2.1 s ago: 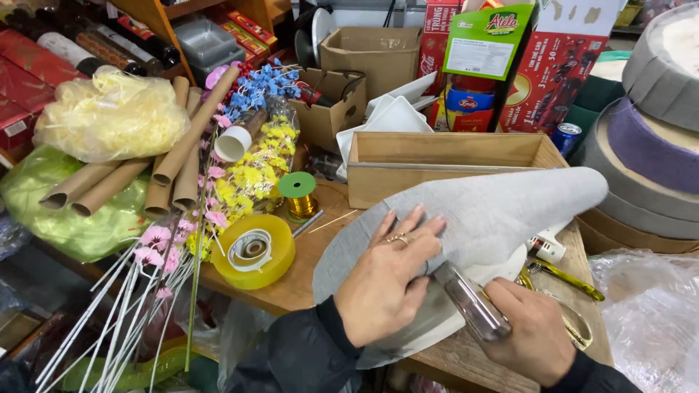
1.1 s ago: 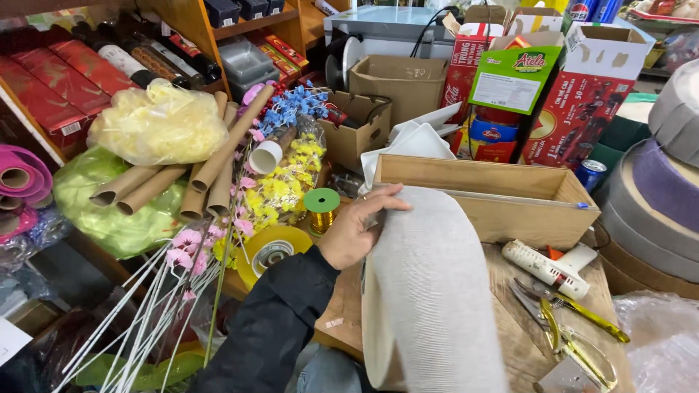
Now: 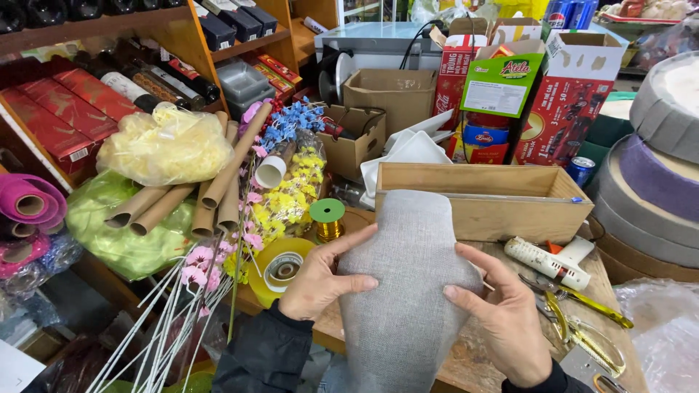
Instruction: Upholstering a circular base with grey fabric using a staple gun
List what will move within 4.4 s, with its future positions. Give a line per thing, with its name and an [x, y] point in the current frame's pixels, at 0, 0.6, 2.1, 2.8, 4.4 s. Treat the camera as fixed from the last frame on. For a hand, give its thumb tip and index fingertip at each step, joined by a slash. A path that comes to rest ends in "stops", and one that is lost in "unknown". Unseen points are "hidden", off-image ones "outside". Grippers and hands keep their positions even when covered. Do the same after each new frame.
round wooden base with cardboard rim: [406, 278] [404, 280] [411, 293] [438, 290] [427, 283]
grey fabric strip: [404, 289] [404, 296] [414, 299] [421, 266] [394, 267]
metal staple gun: [592, 373] [592, 373] [592, 373] [592, 373] [470, 297]
left hand: [374, 285]/[374, 230] [366, 280]/[357, 284] [419, 295]/[366, 265] [443, 277]/[386, 227] [412, 309]/[362, 240]
right hand: [447, 294]/[456, 250] [458, 296]/[453, 290] [450, 289]/[451, 279] [539, 362]/[546, 346] [425, 329]/[438, 320]

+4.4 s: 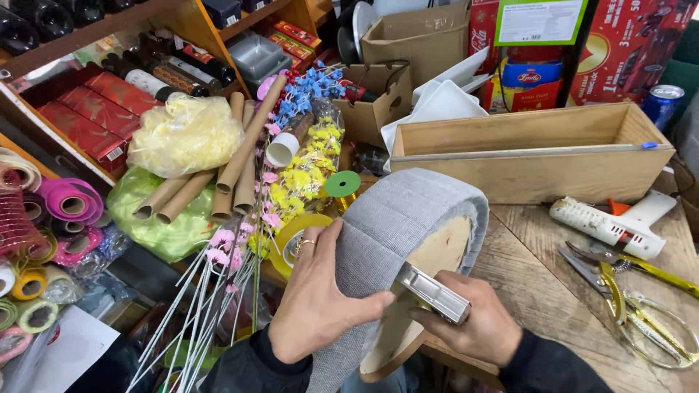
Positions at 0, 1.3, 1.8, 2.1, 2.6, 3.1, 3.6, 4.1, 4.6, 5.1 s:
round wooden base with cardboard rim: [410, 267] [449, 281] [436, 276] [427, 276] [421, 274] [427, 275] [410, 285] [423, 286] [420, 284] [402, 293]
grey fabric strip: [371, 251] [492, 215] [482, 213] [477, 217] [468, 217] [480, 221] [455, 246] [453, 286] [422, 270] [400, 277]
metal staple gun: [434, 294] outside [505, 314] [484, 309] [465, 298] [555, 341] [625, 351] [591, 380] hidden hidden
left hand: [388, 298]/[338, 222] [446, 254]/[431, 250] [420, 272]/[434, 248] [411, 271]/[433, 246] [399, 288]/[430, 247] [395, 272]/[428, 225] [351, 246]/[382, 218] [365, 245]/[394, 234] [359, 216]/[372, 190] [363, 294]/[352, 238]
right hand: [412, 317]/[428, 306] outside/[685, 386] [524, 353]/[524, 304] [499, 352]/[500, 304] [456, 319]/[471, 312] [522, 355]/[544, 329] [607, 342]/[640, 336] [450, 200]/[428, 191] [461, 265]/[472, 218] [444, 316]/[452, 252]

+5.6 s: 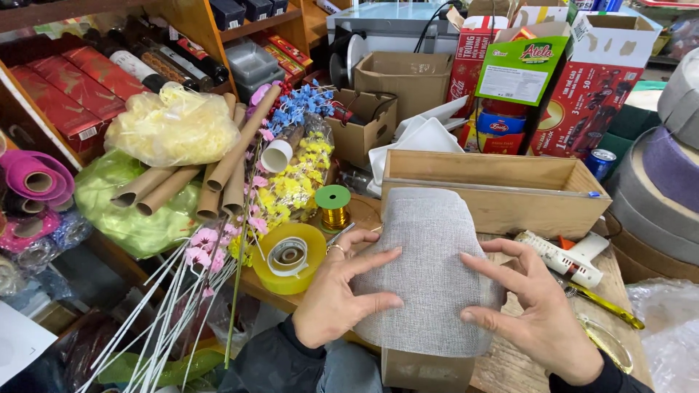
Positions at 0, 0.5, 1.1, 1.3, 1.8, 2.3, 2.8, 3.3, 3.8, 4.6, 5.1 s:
round wooden base with cardboard rim: [428, 293] [429, 297] [430, 300] [429, 300] [428, 292] [432, 300] [434, 308] [435, 302] [436, 301] [436, 299] [447, 287]
grey fabric strip: [428, 275] [429, 281] [430, 286] [431, 286] [429, 278] [435, 275] [433, 273] [434, 274] [435, 273] [437, 272] [444, 241]
left hand: [399, 302]/[398, 255] [397, 294]/[401, 277] [399, 306]/[400, 276] [399, 304]/[400, 275] [407, 304]/[407, 264] [406, 280]/[399, 278] [398, 262]/[391, 271] [401, 267]/[390, 276] [402, 269]/[388, 272] [382, 269]/[374, 262] [457, 301]/[393, 224]
right hand: [466, 315]/[465, 261] [471, 298]/[467, 276] [469, 320]/[466, 277] [471, 312]/[468, 280] [465, 311]/[466, 272] [479, 287]/[477, 283] [484, 268]/[482, 269] [487, 269]/[495, 269] [492, 288]/[496, 257] [481, 295]/[481, 275] [441, 294]/[458, 280]

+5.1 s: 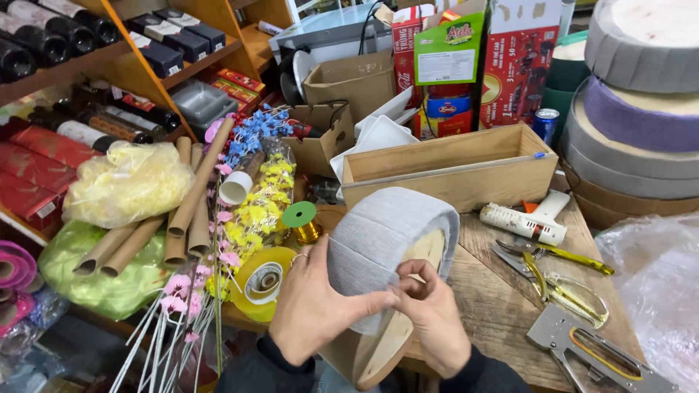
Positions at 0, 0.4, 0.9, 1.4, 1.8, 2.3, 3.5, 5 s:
round wooden base with cardboard rim: [388, 284] [389, 282] [390, 279] [391, 279] [388, 278] [390, 280] [424, 274] [422, 267]
grey fabric strip: [377, 240] [385, 232] [390, 231] [389, 230] [381, 231] [392, 228] [416, 229] [390, 225]
metal staple gun: [595, 355] [595, 355] [567, 359] [438, 302] [418, 297] [486, 304] [500, 321] [511, 316]
left hand: [391, 297]/[326, 235] [390, 278]/[334, 223] [395, 275]/[336, 221] [393, 282]/[335, 226] [384, 291]/[331, 229] [408, 271]/[356, 229] [422, 263]/[420, 250] [387, 256]/[389, 239]
right hand: [385, 292]/[402, 274] [480, 327]/[496, 297] outside/[555, 358] [427, 342]/[429, 321] [393, 325]/[401, 309] [471, 324]/[461, 309] [507, 359]/[510, 312] [504, 350]/[520, 313]

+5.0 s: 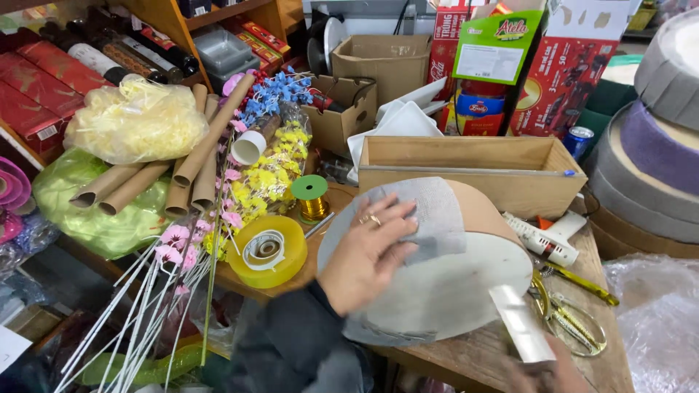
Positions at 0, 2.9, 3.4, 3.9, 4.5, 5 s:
round wooden base with cardboard rim: [431, 262] [383, 287] stops
grey fabric strip: [421, 213] hidden hidden hidden [385, 266] [385, 266]
metal staple gun: [521, 327] hidden hidden hidden hidden [557, 343]
grey fabric strip: hidden outside outside [235, 326] [388, 273] [369, 236]
left hand: [412, 245]/[417, 228] outside outside outside [347, 281]/[334, 269] [325, 206]/[316, 207]

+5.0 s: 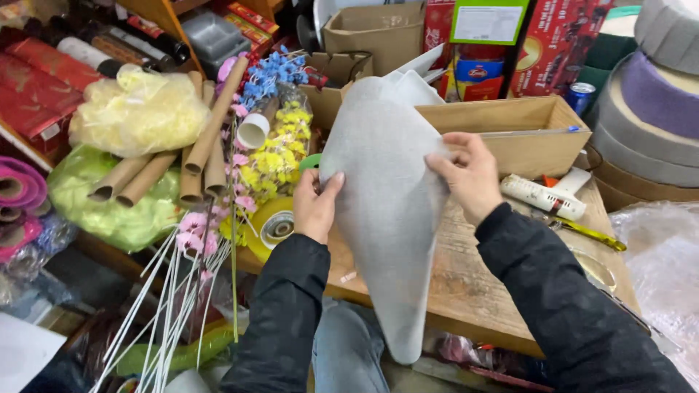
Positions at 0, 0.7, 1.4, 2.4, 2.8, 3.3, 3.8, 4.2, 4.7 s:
grey fabric strip: [388, 202] [403, 228] [413, 254] [444, 279] [496, 324] [461, 304] [451, 299] [454, 303] [450, 276]
left hand: [343, 177]/[333, 179] [365, 226]/[350, 217] [374, 259]/[359, 219] [392, 300]/[390, 259] [385, 343]/[395, 323] [391, 304]/[392, 283] [393, 295]/[386, 281] [379, 262]/[376, 284] [374, 232]/[361, 211]
right hand: [431, 158]/[447, 136] [448, 220]/[467, 180] [470, 249]/[475, 214] [484, 288]/[492, 280] [500, 327]/[502, 322] [518, 283]/[527, 292] [503, 263]/[510, 246] [494, 243]/[508, 234] [493, 203]/[505, 196]

